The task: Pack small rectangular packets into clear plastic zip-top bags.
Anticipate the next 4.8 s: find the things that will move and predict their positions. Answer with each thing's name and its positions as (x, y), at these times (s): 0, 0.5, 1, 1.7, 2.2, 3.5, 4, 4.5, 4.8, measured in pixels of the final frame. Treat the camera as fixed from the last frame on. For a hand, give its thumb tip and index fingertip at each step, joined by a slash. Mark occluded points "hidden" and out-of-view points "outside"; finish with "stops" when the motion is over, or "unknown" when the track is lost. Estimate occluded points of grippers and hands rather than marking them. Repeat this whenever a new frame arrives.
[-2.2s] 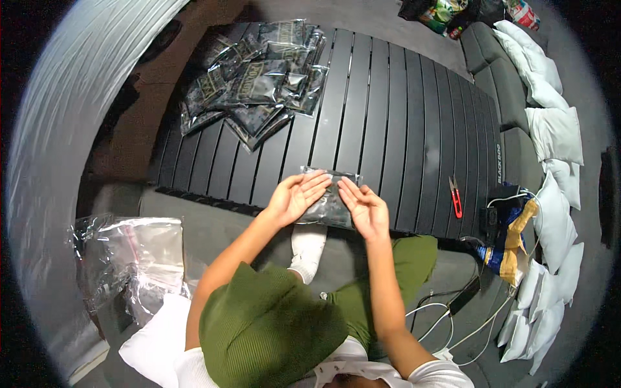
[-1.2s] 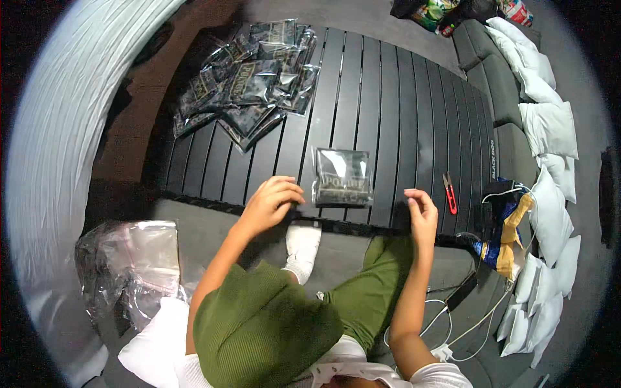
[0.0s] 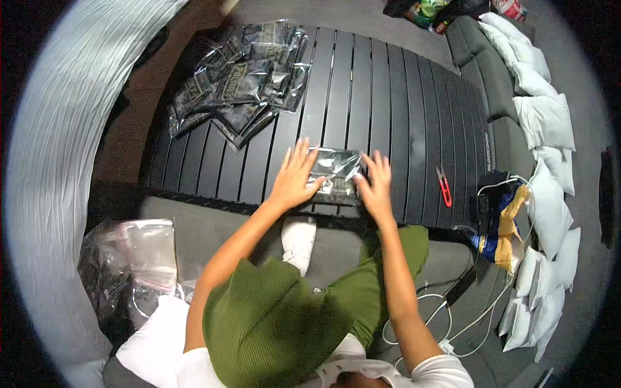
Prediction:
dark camouflage packet in clear bag: (335, 177) (330, 179) (290, 107) (297, 106) stops
clear pack of red-striped plastic bags: (142, 250) (142, 250) (142, 250) (142, 250) (146, 257) (320, 205) (322, 209) stops
left hand: (321, 175)/(315, 146) (312, 176)/(299, 167) (269, 111)/(260, 97) (54, 247)/(73, 228) (95, 256)/(97, 247) (296, 90)/(294, 78) (291, 121)/(297, 116) (275, 100)/(280, 97) (262, 102)/(265, 96)
right hand: (357, 176)/(364, 156) (406, 195)/(403, 192) (397, 198)/(393, 194) (398, 195)/(394, 193) (401, 199)/(397, 197) (373, 188)/(370, 183) (399, 155)/(391, 149) (410, 145)/(399, 140) (420, 149)/(412, 143)

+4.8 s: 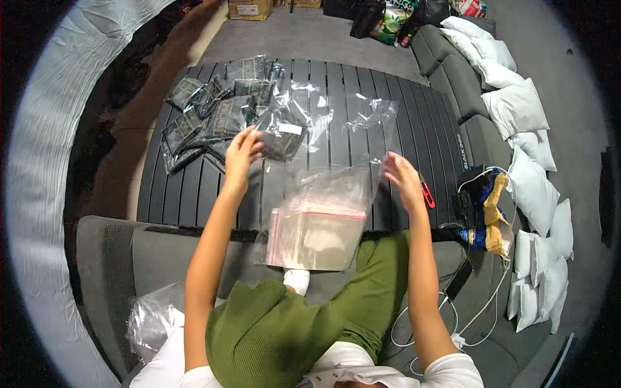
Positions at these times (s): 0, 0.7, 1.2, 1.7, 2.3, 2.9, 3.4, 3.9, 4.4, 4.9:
clear pack of red-striped plastic bags: (316, 231) (314, 234) (349, 224) (338, 234) (334, 234) (333, 234) (330, 234) (327, 235) stops
red thread snips: (427, 193) (423, 198) (426, 212) (408, 194) (408, 189) (412, 185) (404, 181) (402, 186) (404, 184) (395, 176)
left hand: (253, 135)/(254, 130) (380, 136)/(401, 103) (406, 143)/(394, 123) (413, 141)/(400, 125) (417, 139)/(402, 124) (420, 139)/(404, 126) stops
right hand: (396, 161)/(389, 157) (424, 205)/(426, 195) (427, 203)/(424, 205) (402, 190)/(409, 202) (406, 188)/(417, 200) (404, 189)/(411, 195) (399, 183)/(405, 191) (404, 188)/(409, 195) (401, 187)/(410, 195) (394, 180)/(404, 186)

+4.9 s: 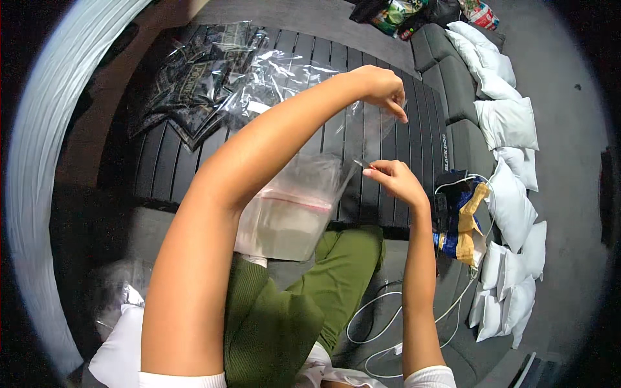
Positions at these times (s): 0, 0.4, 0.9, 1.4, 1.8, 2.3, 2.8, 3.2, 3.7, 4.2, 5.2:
red thread snips: (370, 167) (385, 180) (372, 167) (368, 164) (360, 159) (352, 156) (369, 164) (380, 169) (389, 141) (389, 133) (370, 155)
left hand: (405, 126)/(387, 111) (403, 123)/(384, 109) (404, 121)/(384, 108) (405, 120)/(386, 106) (405, 119)/(388, 105) (410, 118)/(391, 106) (409, 116)/(390, 102) (376, 107)/(377, 100) (372, 104)/(372, 95) (359, 143)/(354, 126) (359, 139)/(355, 135)
right hand: (367, 170)/(378, 179) (380, 182)/(387, 192) (369, 169)/(373, 180) (363, 166)/(366, 176) (357, 163)/(361, 173) (351, 159)/(361, 171) (368, 167)/(373, 175) (374, 174)/(377, 179) (364, 140)/(383, 141) (365, 134)/(383, 136) (366, 157)/(373, 164)

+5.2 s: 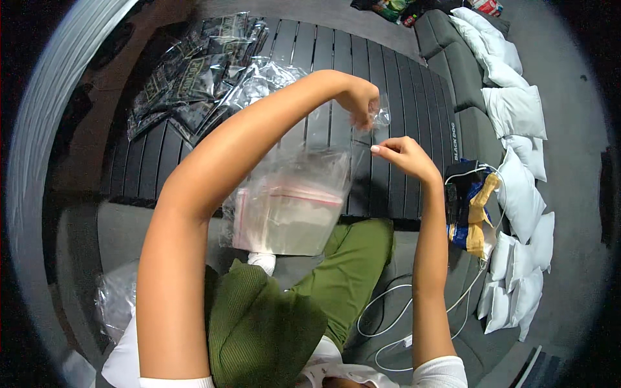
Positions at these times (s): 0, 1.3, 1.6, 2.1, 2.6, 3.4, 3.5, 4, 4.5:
red thread snips: (378, 146) (369, 146) (373, 146) (358, 142) (374, 146) (358, 141) (356, 141) (350, 143) (332, 138)
left hand: (367, 130)/(362, 126) (368, 128)/(366, 122) (368, 124)/(367, 119) (368, 124)/(370, 119) (369, 120)/(369, 116) (374, 120)/(375, 116) (373, 118)/(375, 115) (371, 111)/(374, 109) (376, 99)/(379, 100)
right hand: (375, 149)/(381, 156) (369, 148)/(375, 155) (373, 151)/(380, 155) (359, 146)/(367, 148) (373, 151)/(374, 152) (357, 146)/(365, 145) (354, 145)/(360, 143) (348, 148)/(357, 145) (330, 144)/(339, 138)

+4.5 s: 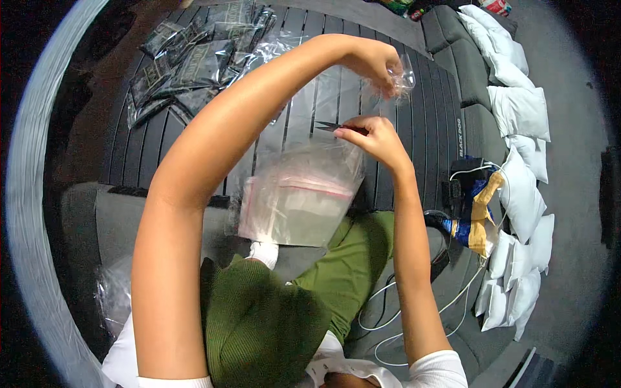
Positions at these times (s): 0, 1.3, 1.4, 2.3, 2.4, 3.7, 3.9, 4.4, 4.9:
clear pack of red-striped plastic bags: (298, 202) (294, 203) (294, 203) (294, 201) (295, 201) (292, 203) (291, 202) (284, 201) (279, 201)
red thread snips: (340, 128) (309, 121) (309, 122) (376, 123) (400, 121) (335, 54) (350, 110) (281, 117) (247, 125)
clear plastic offcut: hidden (333, 50) (333, 51) (248, 58) (245, 54) (243, 36) (215, 37) (185, 43) (208, 38)
left hand: (388, 91)/(390, 91) (387, 23)/(389, 25) (385, 21)/(387, 24) outside (254, 21)/outside (242, 82)/(254, 86) (225, 79)/(237, 78) (206, 74)/(214, 72) (213, 69)/(222, 69)
right hand: (339, 134)/(347, 129) (306, 127)/(317, 125) (306, 127)/(317, 124) (359, 122)/(366, 125) (384, 123)/(392, 132) (319, 65)/(330, 64) (336, 112)/(355, 117) (269, 125)/(288, 118) (237, 138)/(260, 128)

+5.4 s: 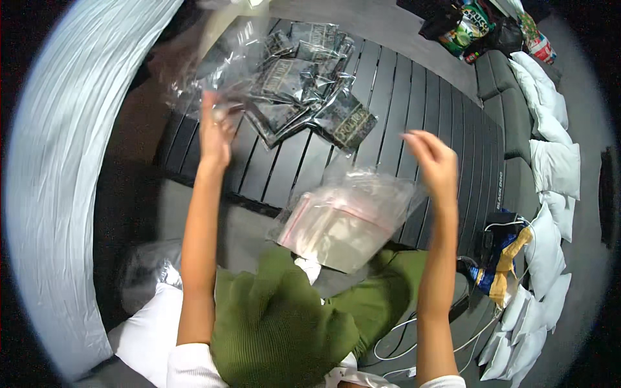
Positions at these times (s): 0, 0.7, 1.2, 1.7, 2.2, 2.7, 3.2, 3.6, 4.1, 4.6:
clear pack of red-striped plastic bags: (342, 223) (342, 223) (342, 223) (330, 231) (341, 209) (226, 221) (202, 192) stops
red thread snips: (415, 139) (455, 219) (405, 236) (389, 229) (433, 213) (315, 189) (262, 189) (278, 214) (293, 241) (233, 247)
clear plastic offcut: (218, 68) (145, 278) hidden hidden hidden hidden hidden hidden hidden hidden
left hand: (207, 103)/(214, 100) (100, 288)/(91, 287) (144, 261)/(137, 250) (292, 217)/(283, 193) (271, 193)/(275, 194) (179, 202)/(188, 205) (162, 171)/(161, 180) (210, 192)/(202, 179) (281, 219)/(285, 219) (232, 236)/(231, 240)
right hand: (408, 140)/(403, 137) (464, 206)/(454, 201) (410, 225)/(408, 225) (378, 226)/(392, 228) (413, 203)/(427, 212) (296, 197)/(312, 198) (248, 189)/(257, 192) (275, 221)/(278, 210) (295, 249)/(297, 238) (455, 301)/(452, 296)

